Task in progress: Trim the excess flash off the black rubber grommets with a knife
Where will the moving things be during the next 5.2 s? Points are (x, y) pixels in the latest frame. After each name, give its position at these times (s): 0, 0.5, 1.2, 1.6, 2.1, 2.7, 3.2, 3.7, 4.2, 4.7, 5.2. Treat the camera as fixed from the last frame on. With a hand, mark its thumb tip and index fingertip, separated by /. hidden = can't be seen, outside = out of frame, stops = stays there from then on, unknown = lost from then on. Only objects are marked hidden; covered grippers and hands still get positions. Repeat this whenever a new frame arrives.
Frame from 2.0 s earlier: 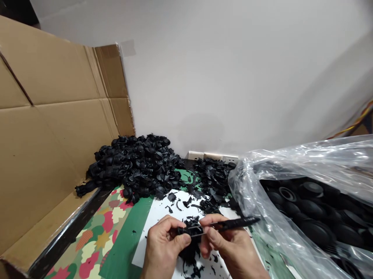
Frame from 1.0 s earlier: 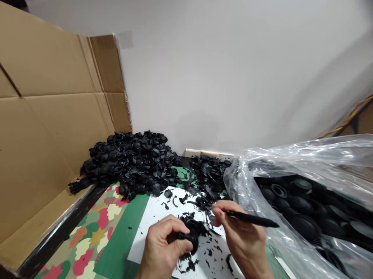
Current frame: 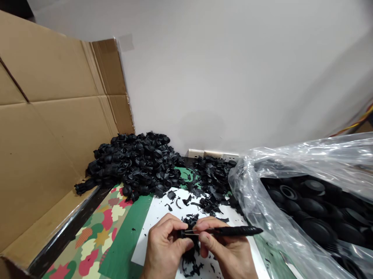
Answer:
black-handled trimming tool: (228, 231) (229, 258) (232, 215) (231, 217) (229, 231) (226, 240) (229, 251) (233, 213) (213, 218) (215, 216) (216, 215)
black ribbed rubber grommet: (186, 234) (186, 239) (187, 231) (185, 230) (183, 231) (181, 233) (187, 237) (188, 231) (189, 228) (189, 226) (194, 230)
left hand: (190, 239)/(189, 234) (198, 249)/(196, 247) (188, 238)/(186, 232) (186, 236)/(185, 230) (187, 234)/(184, 232) (191, 235)/(186, 233) (192, 241)/(189, 239) (190, 240)/(186, 231) (191, 237)/(187, 223) (190, 235)/(185, 218) (192, 240)/(197, 220)
right hand: (200, 232)/(200, 229) (203, 231)/(199, 235) (211, 214)/(208, 218) (209, 218)/(206, 220) (202, 233)/(200, 228) (196, 237)/(194, 234) (203, 226)/(195, 227) (212, 212)/(210, 215) (195, 226)/(198, 237) (197, 222)/(202, 236) (201, 215)/(208, 236)

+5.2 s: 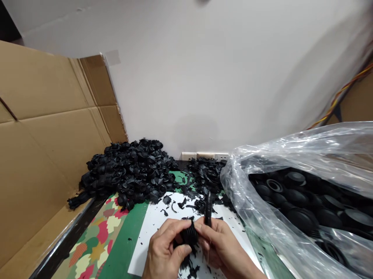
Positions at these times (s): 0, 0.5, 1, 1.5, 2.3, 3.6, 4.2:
black-handled trimming tool: (208, 217) (204, 218) (202, 222) (205, 221) (205, 219) (219, 232) (232, 217)
black ribbed rubber grommet: (188, 234) (180, 227) (181, 233) (180, 232) (182, 235) (178, 237) (179, 239)
left hand: (187, 245)/(190, 223) (184, 230)/(181, 226) (190, 243)/(184, 223) (184, 235)/(180, 224) (186, 234)/(187, 233) (182, 235)/(184, 237) (184, 237)/(185, 237)
right hand: (193, 218)/(202, 238) (186, 228)/(189, 237) (185, 228)/(191, 243) (187, 227)/(195, 244) (188, 221)/(199, 244) (196, 232)/(193, 232) (211, 211)/(208, 212)

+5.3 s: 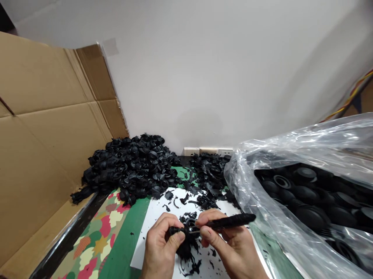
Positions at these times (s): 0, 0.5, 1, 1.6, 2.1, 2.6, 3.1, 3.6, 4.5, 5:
black-handled trimming tool: (224, 222) (224, 228) (223, 244) (225, 253) (224, 250) (222, 250) (232, 215) (222, 226) (230, 215) (225, 215)
black ribbed rubber grommet: (178, 232) (180, 233) (179, 234) (180, 235) (179, 236) (179, 236) (180, 234) (181, 234) (184, 239) (185, 234)
left hand: (183, 230)/(183, 230) (184, 232)/(185, 232) (185, 232)/(186, 233) (186, 232)/(186, 235) (185, 235)/(185, 236) (186, 235)/(187, 237) (186, 235)/(186, 231) (188, 235)/(187, 232) (191, 244)/(191, 237) (187, 242)/(188, 235)
right hand: (202, 225)/(200, 225) (199, 230)/(196, 227) (195, 239)/(192, 241) (194, 243)/(189, 245) (195, 243)/(191, 244) (194, 242)/(190, 247) (209, 216)/(206, 213) (200, 231)/(195, 227) (207, 214)/(205, 214) (205, 221)/(202, 222)

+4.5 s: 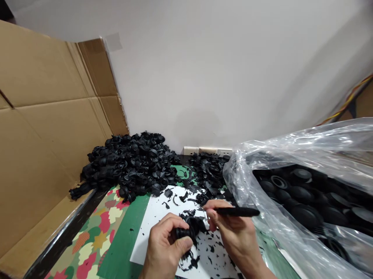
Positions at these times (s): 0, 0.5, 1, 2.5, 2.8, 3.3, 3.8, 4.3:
black-handled trimming tool: (231, 212) (227, 212) (224, 208) (305, 173) (239, 198) (210, 208) (211, 208) (222, 199)
black ribbed rubber grommet: hidden hidden hidden (181, 229) (178, 229) (189, 214) (189, 212) (185, 227)
left hand: (191, 239)/(191, 233) (188, 237)/(188, 230) (187, 234)/(185, 224) (168, 206)/(170, 206) (179, 222)/(180, 219) (174, 220)/(175, 217) (192, 220)/(189, 208) (182, 236)/(190, 223)
right hand: (208, 210)/(206, 211) (207, 217)/(203, 218) (208, 211)/(203, 218) (292, 173)/(297, 171) (229, 196)/(224, 202) (195, 215)/(197, 219) (200, 212)/(197, 208) (209, 202)/(203, 203)

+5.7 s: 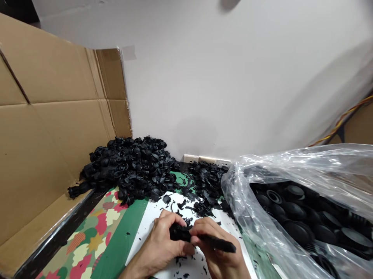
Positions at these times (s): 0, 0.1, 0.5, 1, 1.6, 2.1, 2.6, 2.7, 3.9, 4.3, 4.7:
black-handled trimming tool: (215, 243) (215, 246) (233, 209) (228, 212) (217, 213) (197, 222) (223, 202) (225, 204) (209, 221) (204, 217) (207, 213)
black ribbed rubber grommet: (180, 233) (181, 233) (185, 240) (182, 227) (184, 225) (183, 230) (186, 220) (185, 219) (183, 212) stops
left hand: (191, 244)/(189, 229) (193, 243)/(189, 227) (189, 252)/(192, 238) (189, 240)/(184, 220) (188, 230)/(185, 215) (189, 234)/(188, 229) (187, 228)/(183, 211) (187, 226)/(181, 210) (180, 209)/(175, 210) (190, 219)/(188, 223) (191, 230)/(193, 230)
right hand: (194, 233)/(191, 240) (195, 236)/(188, 241) (217, 208)/(214, 211) (209, 216)/(207, 221) (208, 214)/(202, 217) (194, 219)/(193, 228) (213, 197)/(213, 209) (213, 198)/(214, 210) (195, 214)/(194, 225) (191, 215)/(187, 213) (190, 217)/(191, 214)

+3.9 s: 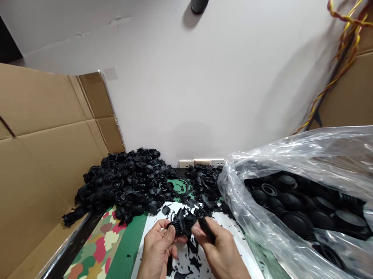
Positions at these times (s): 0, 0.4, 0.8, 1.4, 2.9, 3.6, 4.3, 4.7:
black-handled trimming tool: (207, 231) (203, 226) (206, 221) (193, 214) (209, 226) (217, 219) (221, 215) (222, 222)
black ribbed rubber grommet: (180, 226) (180, 223) (182, 225) (179, 225) (180, 234) (181, 235) (181, 234) (185, 232)
left hand: (177, 223)/(173, 224) (187, 232)/(188, 237) (192, 243)/(194, 243) (185, 239)/(186, 251) (182, 246)/(172, 222) (183, 239)/(172, 218) (185, 240)/(174, 223) (183, 231)/(184, 233)
right hand: (192, 226)/(193, 238) (189, 228)/(186, 226) (189, 229)/(191, 226) (186, 221)/(186, 221) (195, 231)/(196, 237) (206, 213)/(201, 225) (204, 218)/(202, 217) (205, 221)/(202, 224)

